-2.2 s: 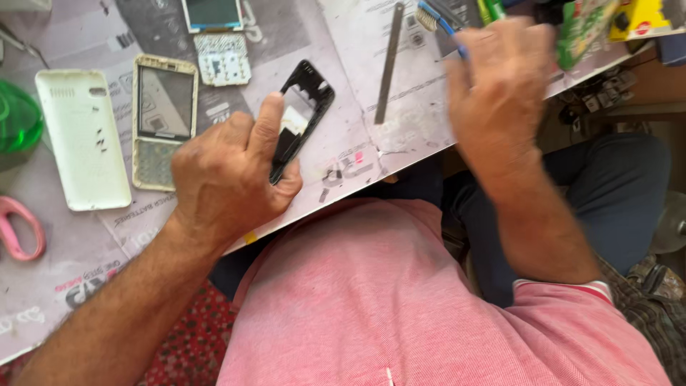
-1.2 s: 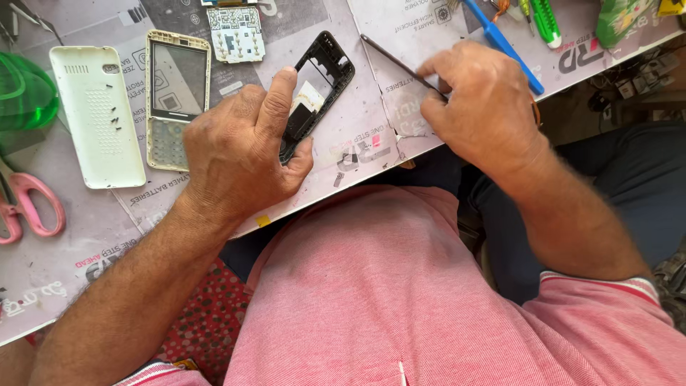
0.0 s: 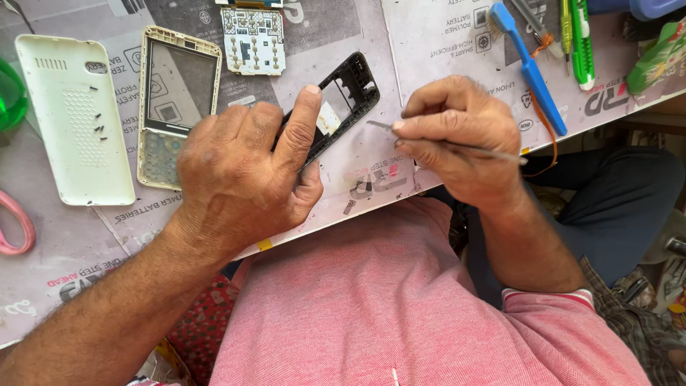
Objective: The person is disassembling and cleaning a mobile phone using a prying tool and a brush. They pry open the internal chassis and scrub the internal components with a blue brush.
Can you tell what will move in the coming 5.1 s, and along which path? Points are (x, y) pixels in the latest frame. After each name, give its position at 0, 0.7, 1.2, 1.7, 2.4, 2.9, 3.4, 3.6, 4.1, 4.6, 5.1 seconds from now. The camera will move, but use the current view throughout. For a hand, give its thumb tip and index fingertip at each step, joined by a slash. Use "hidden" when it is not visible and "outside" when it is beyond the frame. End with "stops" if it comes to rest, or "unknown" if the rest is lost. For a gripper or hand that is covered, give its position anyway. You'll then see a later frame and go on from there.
flat metal prying blade: (447, 143) (451, 132) (447, 133) (455, 127) (467, 118) (455, 125) (469, 117) (465, 118) stops
right hand: (398, 144)/(404, 125) (403, 134)/(410, 130) (404, 133)/(413, 132) (409, 133)/(418, 129) (411, 126)/(425, 120) (410, 126)/(425, 119) (410, 120)/(428, 114) (411, 119)/(428, 112) (414, 119)/(432, 112) (411, 123)/(427, 117) (412, 126)/(428, 117)

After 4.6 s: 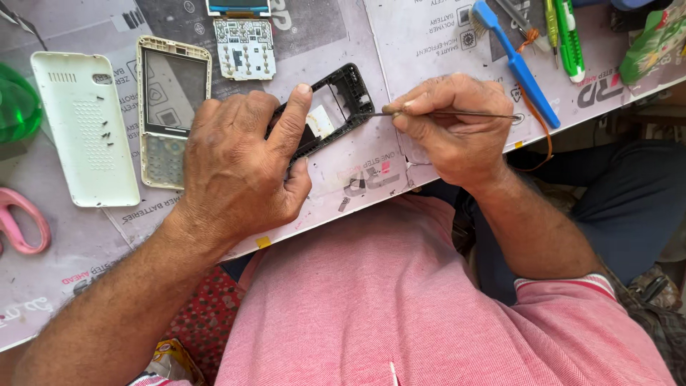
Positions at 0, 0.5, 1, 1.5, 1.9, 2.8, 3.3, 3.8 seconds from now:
flat metal prying blade: (445, 114) (443, 110) (445, 113) (447, 107) (426, 128) (409, 136) (397, 149) (381, 159)
left hand: (297, 158)/(303, 86) (298, 158)/(305, 85) (300, 159)/(305, 85) (297, 159)/(304, 87) (298, 159)/(303, 86) (297, 169)/(307, 85) (298, 176)/(306, 88) (298, 179)/(303, 88)
right hand: (395, 115)/(410, 109) (397, 118)/(411, 109) (403, 108)/(422, 104) (399, 113)/(415, 106) (385, 127)/(396, 124) (367, 139)/(380, 135) (351, 154)/(363, 151) (344, 158)/(352, 160)

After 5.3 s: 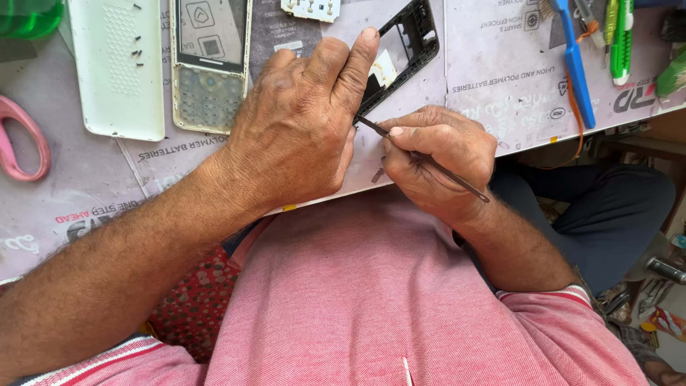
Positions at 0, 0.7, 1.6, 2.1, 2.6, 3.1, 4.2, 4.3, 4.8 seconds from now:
flat metal prying blade: (423, 158) (422, 159) (424, 157) (425, 158) (432, 151) (493, 12) stops
blue toothbrush: (573, 53) (573, 53) (573, 53) (573, 53) (573, 53) (570, 30) (377, 127) (439, 81) (431, 73)
left hand: (340, 125)/(362, 32) (339, 125)/(363, 30) (342, 128)/(366, 32) (340, 125)/(367, 34) (346, 127)/(367, 28) (352, 118)/(379, 15) (328, 126)/(354, 13) stops
right hand: (385, 133)/(398, 137) (385, 134)/(399, 135) (385, 132)/(400, 134) (387, 132)/(402, 136) (390, 134)/(405, 132) (541, 38)/(569, 19) (418, 141)/(404, 116) (420, 128)/(407, 100) (454, 114)/(445, 95)

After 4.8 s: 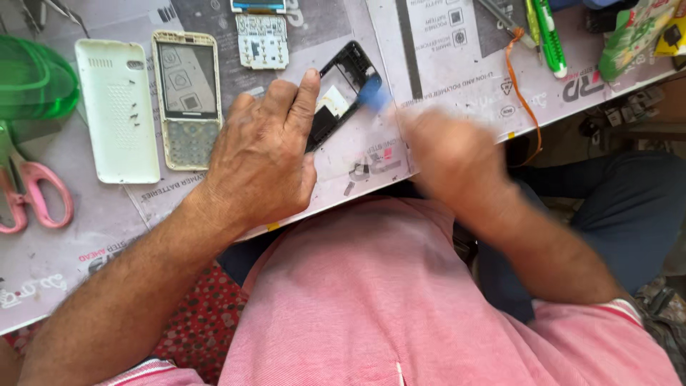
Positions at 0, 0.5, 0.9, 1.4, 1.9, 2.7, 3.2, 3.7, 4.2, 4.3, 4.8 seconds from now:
blue toothbrush: (386, 105) (390, 99) (397, 89) (390, 109) (375, 114) (333, 163) (353, 140) (361, 131) (344, 141) (382, 109) (375, 55)
right hand: (414, 135)/(402, 120) (406, 136)/(391, 115) (397, 128)/(383, 107) (412, 131)/(402, 113) (387, 144)/(377, 131) (368, 166)/(351, 148) (368, 169)/(355, 152) (374, 158)/(358, 140) (376, 148)/(360, 131) (386, 143)/(372, 125) (389, 85)/(378, 63)

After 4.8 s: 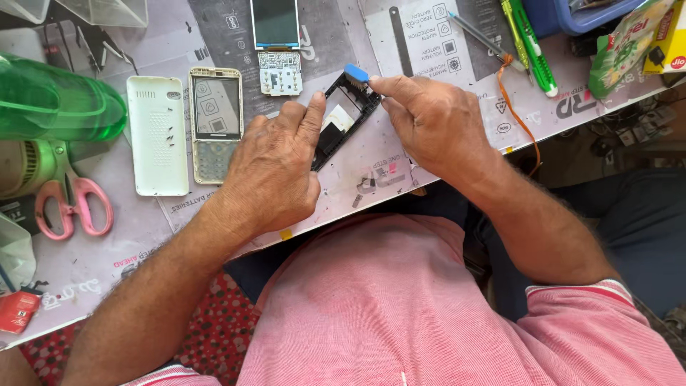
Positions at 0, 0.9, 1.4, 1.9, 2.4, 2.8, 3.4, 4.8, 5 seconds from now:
black phone chassis: (340, 118) (348, 121) (345, 125) (348, 122) (346, 122) (348, 123) (345, 121) (338, 129) (335, 139)
blue toothbrush: (370, 79) (386, 91) (373, 88) (376, 83) (389, 101) (391, 101) (413, 124) (361, 168) (384, 150)
left hand: (302, 173)/(314, 94) (345, 172)/(326, 98) (343, 168)/(327, 98) (341, 168)/(327, 98) (341, 166)/(327, 100) (339, 164)/(326, 98) (339, 162)/(328, 99) (319, 111)/(330, 91) (321, 118)/(340, 87)
right hand: (387, 105)/(375, 86) (406, 116)/(396, 95) (394, 110)/(379, 96) (389, 105)/(377, 94) (404, 113)/(390, 96) (401, 115)/(390, 98) (421, 145)/(409, 128) (385, 183)/(370, 168) (400, 174)/(387, 158)

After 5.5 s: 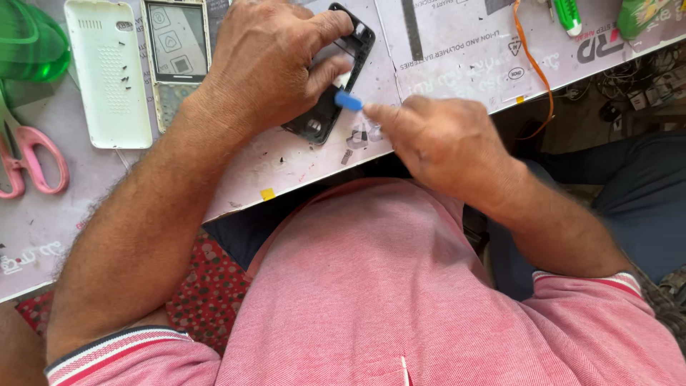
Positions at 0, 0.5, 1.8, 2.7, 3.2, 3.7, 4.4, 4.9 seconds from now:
black phone chassis: (330, 77) (332, 79) (324, 65) (331, 51) (315, 41) (321, 35) (307, 35) (303, 36)
blue toothbrush: (362, 107) (348, 135) (340, 114) (403, 64) (404, 93) (374, 105) (331, 123) (340, 112)
left hand: (339, 63)/(341, 32) (325, 60)/(343, 35) (309, 31)/(325, 19) (335, 26)/(346, 1) outside outside outside/(342, 8) outside/(339, 1)
right hand: (389, 123)/(377, 104) (379, 135)/(358, 116) (374, 136)/(352, 121) (361, 103)/(364, 57) (403, 119)/(402, 74) (394, 133)/(386, 106) (345, 157)/(331, 118) (351, 154)/(343, 110)

